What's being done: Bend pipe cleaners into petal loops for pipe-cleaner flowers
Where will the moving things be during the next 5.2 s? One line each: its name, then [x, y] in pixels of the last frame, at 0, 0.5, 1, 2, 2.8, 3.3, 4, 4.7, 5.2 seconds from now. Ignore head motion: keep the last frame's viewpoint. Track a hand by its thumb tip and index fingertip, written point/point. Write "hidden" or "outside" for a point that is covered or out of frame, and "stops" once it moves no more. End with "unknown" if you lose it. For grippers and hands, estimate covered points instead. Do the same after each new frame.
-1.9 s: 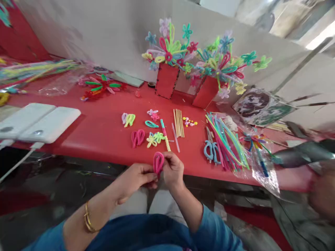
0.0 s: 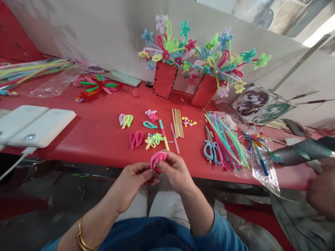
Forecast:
pink pipe cleaner: [158, 160] [154, 155] [139, 148] [142, 155] [58, 189] [58, 191] [65, 196] [79, 213] [87, 223]
smartphone with lit screen: hidden hidden hidden [21, 122] [21, 126] [34, 120] [130, 92] [100, 139] [101, 139]
left hand: [157, 169]/[158, 169] [157, 168]/[155, 170] [149, 159]/[147, 158] [149, 163]/[149, 171] [63, 195]/[75, 189] [62, 196]/[74, 193] [59, 203]/[68, 204] unknown
right hand: [157, 162]/[155, 163] [152, 162]/[154, 165] [154, 157]/[151, 161] [149, 167]/[149, 175] [81, 123]/[73, 124] [89, 120]/[84, 119] [157, 94]/[151, 93] [112, 116]/[110, 119] [110, 117]/[109, 120]

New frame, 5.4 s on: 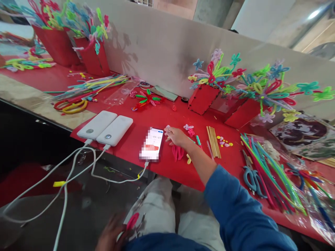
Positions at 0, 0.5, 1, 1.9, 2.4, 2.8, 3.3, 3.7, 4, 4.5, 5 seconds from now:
pink pipe cleaner: [132, 222] [161, 205] [148, 181] [184, 160] [199, 172] [212, 186] [205, 182] [203, 176] [199, 174] [187, 164] [185, 171]
left hand: [130, 230]/[128, 232] [158, 211]/[162, 209] [156, 190]/[157, 187] [194, 172]/[192, 169] [203, 188]/[200, 185] [214, 198]/[210, 206] [209, 194]/[209, 194] [206, 188]/[203, 193] [203, 186]/[201, 187] [198, 176]/[194, 174] [198, 181]/[195, 179]
right hand: [165, 135]/[163, 134] [163, 158]/[157, 154] [161, 163]/[156, 160] [193, 175]/[189, 177] [208, 175]/[205, 171] [218, 181]/[208, 182] [206, 177]/[210, 184] [205, 181]/[202, 183] [196, 178]/[199, 182] [195, 179]/[194, 180] [196, 185]/[195, 189]

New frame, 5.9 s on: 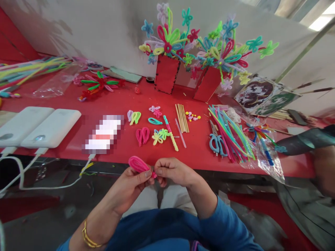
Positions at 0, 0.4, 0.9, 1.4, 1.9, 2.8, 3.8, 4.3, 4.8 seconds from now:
pink pipe cleaner: [139, 165] [132, 161] [134, 179] [134, 163] [139, 165] [141, 165] [144, 164] [144, 161] [145, 161]
left hand: [153, 170]/[151, 172] [149, 159]/[147, 161] [150, 172]/[149, 171] [149, 165]/[148, 170] [155, 167]/[155, 171] [156, 166]/[156, 171] [157, 169]/[157, 174] [158, 163]/[157, 170] [159, 165]/[159, 168]
right hand: [152, 171]/[156, 175] [152, 164]/[149, 168] [151, 169]/[154, 177] [151, 171]/[149, 170] [156, 168]/[158, 173] [157, 171]/[156, 174] [159, 177]/[158, 174] [160, 168]/[162, 170] [161, 168]/[162, 173]

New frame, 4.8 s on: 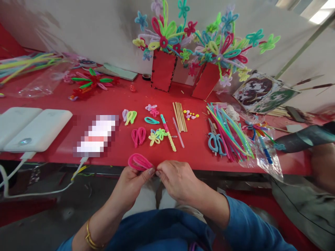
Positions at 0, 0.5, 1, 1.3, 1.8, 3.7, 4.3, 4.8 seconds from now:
pink pipe cleaner: [140, 163] [147, 166] [158, 169] [159, 168] [156, 165] [137, 137] stops
pink pipe cleaner: hidden hidden hidden hidden hidden hidden [227, 123] [177, 127]
left hand: [155, 168]/[155, 171] [159, 177]/[162, 183] [161, 178]/[160, 183] [161, 177]/[158, 183] [162, 176]/[158, 185] unknown
right hand: [157, 171]/[159, 176] [159, 170]/[158, 169] [161, 164]/[167, 170] [160, 162]/[163, 168] [161, 158]/[163, 166] [204, 136]/[201, 133] [237, 134]/[232, 136] [199, 159]/[197, 164]

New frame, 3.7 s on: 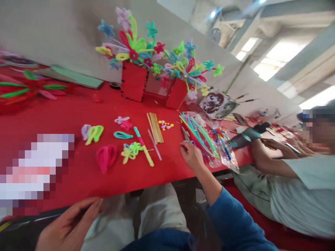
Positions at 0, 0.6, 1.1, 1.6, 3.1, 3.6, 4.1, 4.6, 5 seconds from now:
pink pipe cleaner: hidden [199, 133] [155, 143] [131, 196] [138, 206] [132, 197] [135, 197] [139, 199] [144, 198]
right hand: [181, 147]/[179, 145] [208, 141]/[204, 144] [179, 173]/[177, 179] [159, 206]/[154, 204] [142, 186]/[140, 189] [136, 201]/[135, 204] [138, 198]/[140, 201] [143, 187]/[144, 187] [150, 180]/[150, 180]

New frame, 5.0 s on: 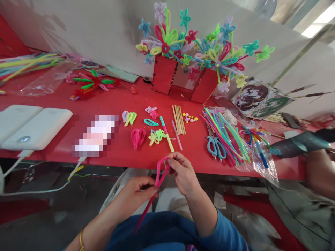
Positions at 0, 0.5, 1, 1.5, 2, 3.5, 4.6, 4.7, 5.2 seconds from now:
pink pipe cleaner: [162, 173] [160, 173] [159, 172] [154, 167] [155, 169] [143, 161] [142, 161] [143, 162] [153, 177]
left hand: [159, 187]/[159, 196] [160, 182]/[162, 189] [158, 180]/[156, 191] [156, 175]/[156, 186] [156, 180]/[157, 186] [152, 170]/[151, 173] [151, 173]/[152, 173] [151, 175]/[151, 176] [156, 194]/[152, 199]
right hand: [168, 159]/[168, 160] [163, 161]/[162, 165] [162, 165]/[159, 165] [161, 162]/[158, 158] [153, 177]/[156, 180] [154, 177]/[150, 180] [156, 177]/[152, 179] [156, 178]/[152, 179] [162, 172]/[156, 170]

